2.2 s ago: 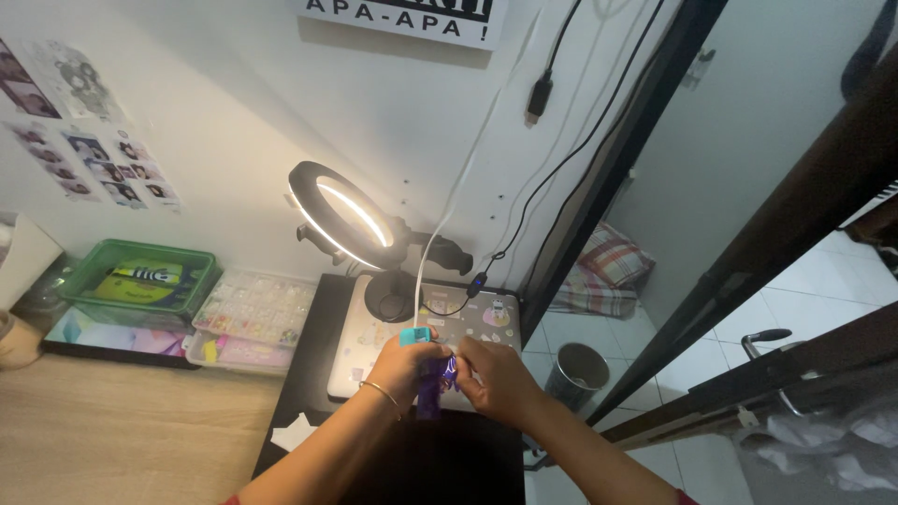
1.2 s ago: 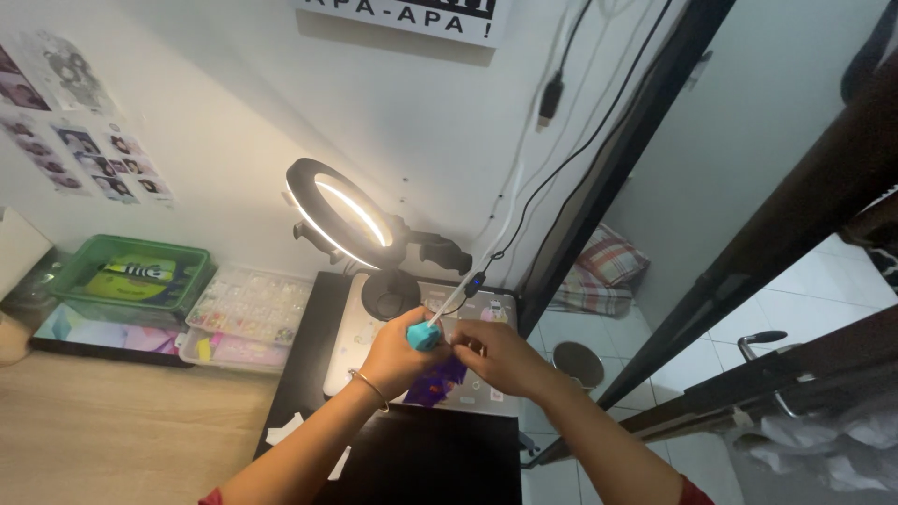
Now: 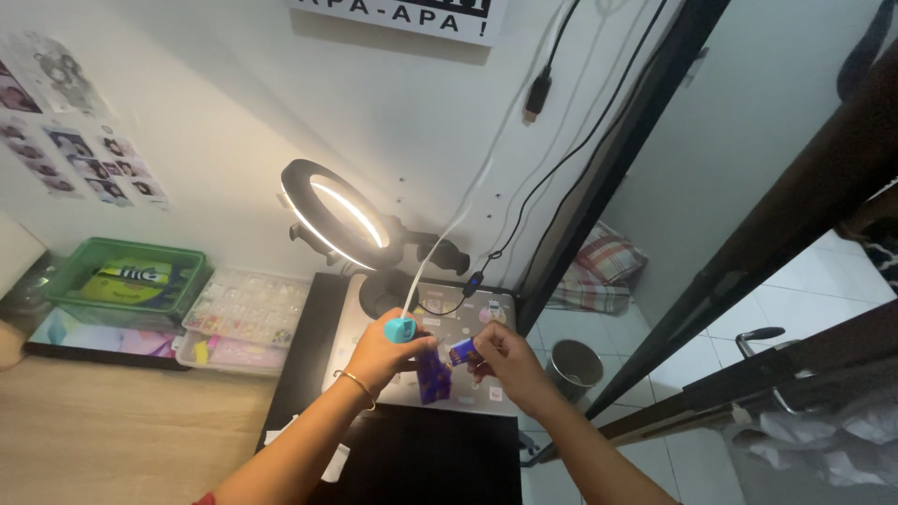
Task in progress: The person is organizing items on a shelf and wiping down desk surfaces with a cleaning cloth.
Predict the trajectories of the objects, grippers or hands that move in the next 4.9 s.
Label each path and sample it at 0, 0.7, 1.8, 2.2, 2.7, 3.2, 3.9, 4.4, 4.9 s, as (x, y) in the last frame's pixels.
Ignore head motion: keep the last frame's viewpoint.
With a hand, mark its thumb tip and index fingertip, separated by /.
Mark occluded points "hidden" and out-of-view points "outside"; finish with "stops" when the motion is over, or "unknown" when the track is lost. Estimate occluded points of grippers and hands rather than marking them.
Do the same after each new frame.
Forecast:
teal electric mosquito repeller: (400, 331) (399, 339) (404, 349) (413, 355) (418, 352) (418, 354) (418, 355) (414, 353) (421, 348)
strip of purple sachets: (432, 376) (398, 463) stops
small torn purple wrapper: (462, 351) (438, 330) outside hidden hidden hidden hidden hidden hidden
blue repellent mat: hidden hidden (436, 334) (446, 332) (419, 323) (419, 328) (421, 330) (416, 328) (429, 316)
left hand: (431, 338)/(420, 332) (422, 327)/(425, 329) (425, 341)/(426, 335) (421, 320)/(436, 339) (404, 303)/(439, 335) (409, 308)/(438, 335) (413, 312)/(444, 327) (411, 313)/(435, 322) (415, 306)/(439, 326)
right hand: (479, 338)/(477, 350) (448, 326)/(447, 324) (542, 422)/(546, 420) (444, 330)/(446, 319) (424, 327)/(427, 316) (422, 334)/(420, 320) (423, 330)/(423, 322) (418, 332)/(417, 323) (437, 302)/(437, 293)

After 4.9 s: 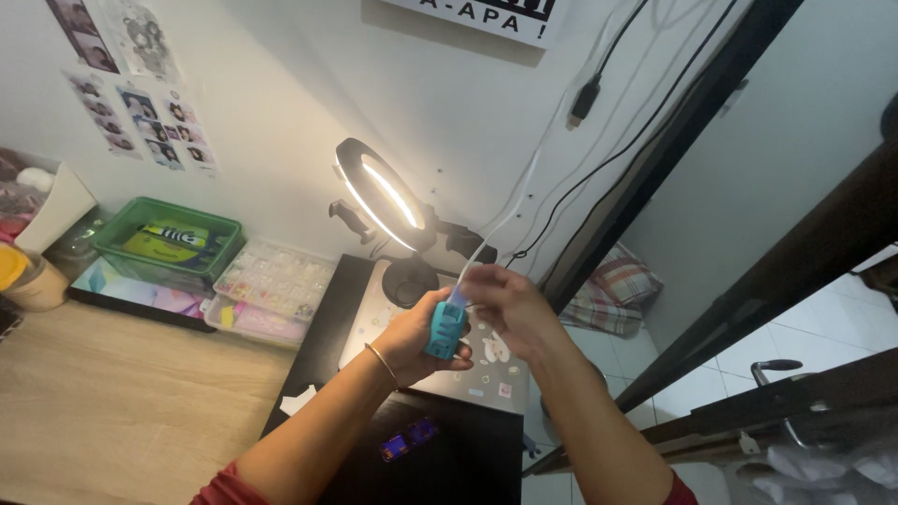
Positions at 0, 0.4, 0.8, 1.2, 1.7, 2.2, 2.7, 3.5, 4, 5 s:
teal electric mosquito repeller: (446, 330) (458, 308) (462, 307) (466, 303) (466, 308) (468, 310) (469, 311) (467, 316) (466, 319) (462, 326)
blue repellent mat: (457, 300) (458, 335) (468, 325) (472, 320) (467, 327) (467, 327) (468, 327) (466, 334) (464, 335) hidden
left hand: (445, 289)/(465, 311) (451, 273)/(470, 293) (451, 272)/(478, 294) (453, 269)/(480, 288) (459, 274)/(483, 294) (461, 276)/(480, 299) (462, 278)/(481, 298) (462, 281)/(479, 301) (461, 285)/(478, 304) (459, 295)/(470, 312)
right hand: (467, 287)/(466, 279) (472, 349)/(470, 334) (472, 357)/(467, 338) (470, 351)/(470, 334) (470, 351)/(471, 332) (471, 358)/(465, 340) (471, 359)/(464, 340) (468, 354)/(470, 341) (471, 362)/(465, 339) (466, 366)/(464, 339)

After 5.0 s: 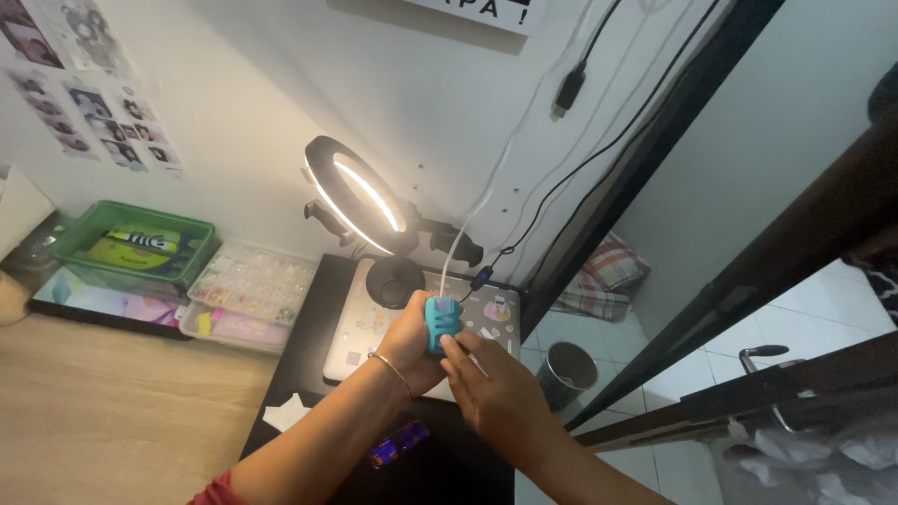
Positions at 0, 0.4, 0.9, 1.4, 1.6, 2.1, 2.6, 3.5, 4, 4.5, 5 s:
teal electric mosquito repeller: (442, 324) (442, 322) (442, 327) (448, 337) (448, 339) (470, 345) (474, 351) (424, 343) (421, 287) hidden hidden
strip of purple sachets: (398, 443) (398, 443) (398, 443) (398, 443) (398, 443) (398, 443) (398, 443) (431, 389) (451, 356) hidden hidden
faded pale blue repellent mat: (445, 306) (447, 304) (447, 302) (456, 307) (461, 313) (558, 322) outside hidden hidden hidden hidden
left hand: (438, 291)/(450, 309) (437, 290)/(452, 308) (437, 295)/(456, 309) (447, 298)/(462, 318) (453, 303)/(467, 318) (485, 306)/(505, 337) (498, 329)/(523, 348) (433, 345)/(437, 326) (423, 299)/(420, 272) unknown
right hand: (445, 369)/(442, 341) (449, 372)/(445, 337) (452, 382)/(444, 344) (467, 308)/(464, 295) (470, 315)/(467, 304) (567, 322)/(564, 318) outside (429, 465)/(425, 457) (470, 350)/(473, 335) outside outside

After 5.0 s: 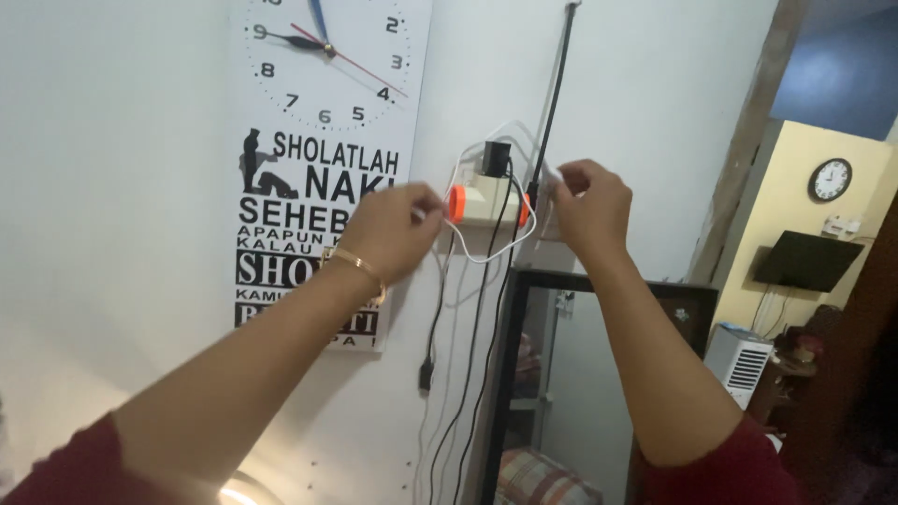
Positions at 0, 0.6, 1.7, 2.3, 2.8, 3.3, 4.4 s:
white plug with cord: (553, 177) (540, 167) (440, 218) (457, 228) (461, 230) hidden hidden
left hand: (444, 214)/(443, 216) (533, 151)/(527, 147) (430, 222)/(429, 209) (446, 234)/(449, 228) (454, 229)/(453, 224) (378, 367)/(376, 345) outside
right hand: (551, 185)/(558, 178) (555, 171)/(558, 158) (563, 161)/(561, 154) (561, 170)/(557, 161) (556, 179)/(550, 174) (478, 473)/(481, 460) outside

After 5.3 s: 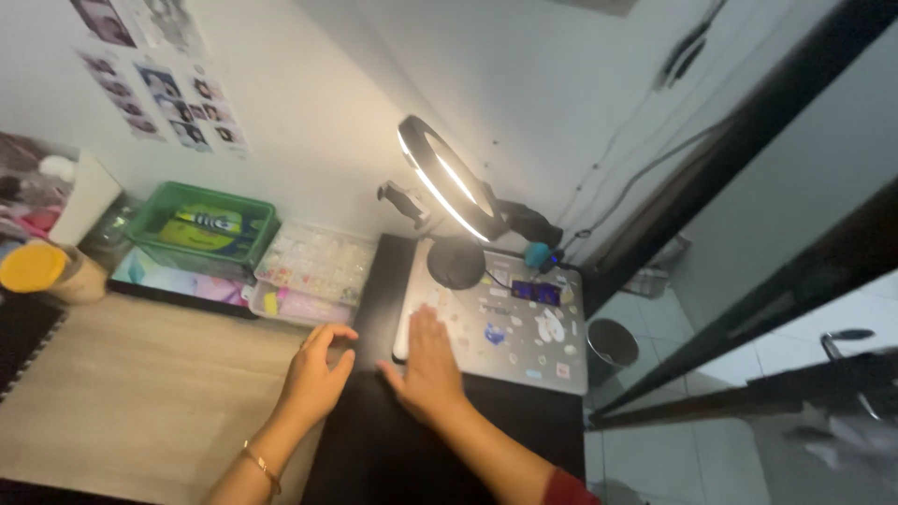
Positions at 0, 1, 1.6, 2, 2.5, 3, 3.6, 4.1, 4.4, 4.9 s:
white wiping tissue: hidden hidden (452, 262) (505, 265) (490, 280) (476, 296) (545, 283) (619, 269) (690, 247) (490, 120)
black ring light on stand: (450, 180) (450, 180) (450, 180) (452, 191) (443, 194) (426, 184) (459, 204) (485, 219) (454, 196) (437, 171)
left hand: (350, 353)/(351, 334) (273, 369)/(274, 352) (409, 258)/(416, 242) (467, 220)/(462, 220) (471, 219)/(462, 216) (478, 226)/(468, 219) (497, 262)/(483, 262) (518, 268)/(501, 260) (524, 270)/(510, 255) (408, 131)/(395, 102)
right hand: (382, 363)/(418, 313) (332, 327)/(317, 300) (408, 272)/(409, 248) (463, 281)/(471, 252) (458, 241)/(454, 228) (485, 304)/(476, 289) (558, 285)/(586, 250) (600, 261)/(598, 238) (655, 250)/(640, 235) (486, 131)/(486, 113)

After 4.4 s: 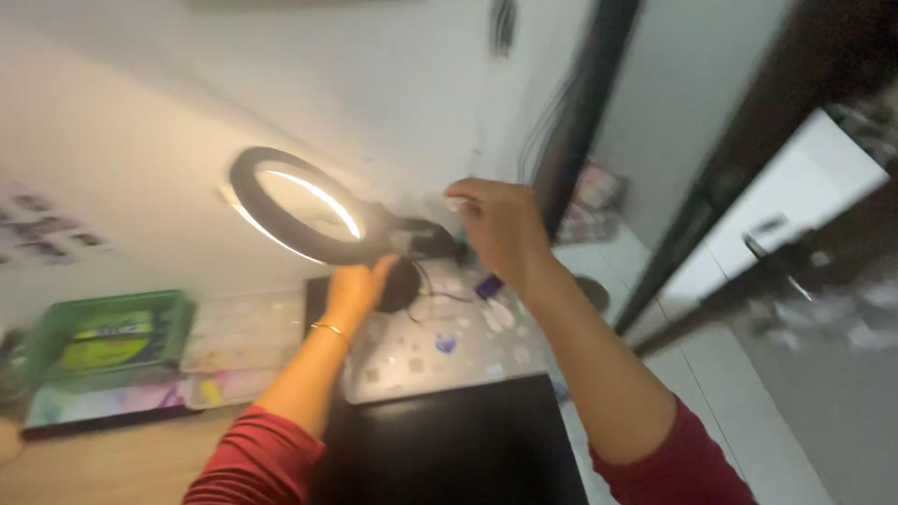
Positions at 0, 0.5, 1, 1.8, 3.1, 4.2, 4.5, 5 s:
white wiping tissue: (455, 205) (244, 141) (228, 160) (179, 155) (269, 273) outside (339, 420) outside
black ring light on stand: (309, 208) (255, 195) (241, 191) (234, 183) (249, 183) (263, 173) stops
left hand: (393, 259)/(378, 248) (116, 181)/(121, 150) (155, 180)/(139, 157) (134, 180)/(120, 150) (105, 208)/(67, 139) (169, 465)/(173, 444) (245, 493)/(239, 469) outside
right hand: (459, 211)/(440, 201) (260, 146)/(255, 127) (217, 155)/(215, 150) (161, 129)/(149, 123) (286, 313)/(276, 302) outside (330, 481)/(313, 430) outside

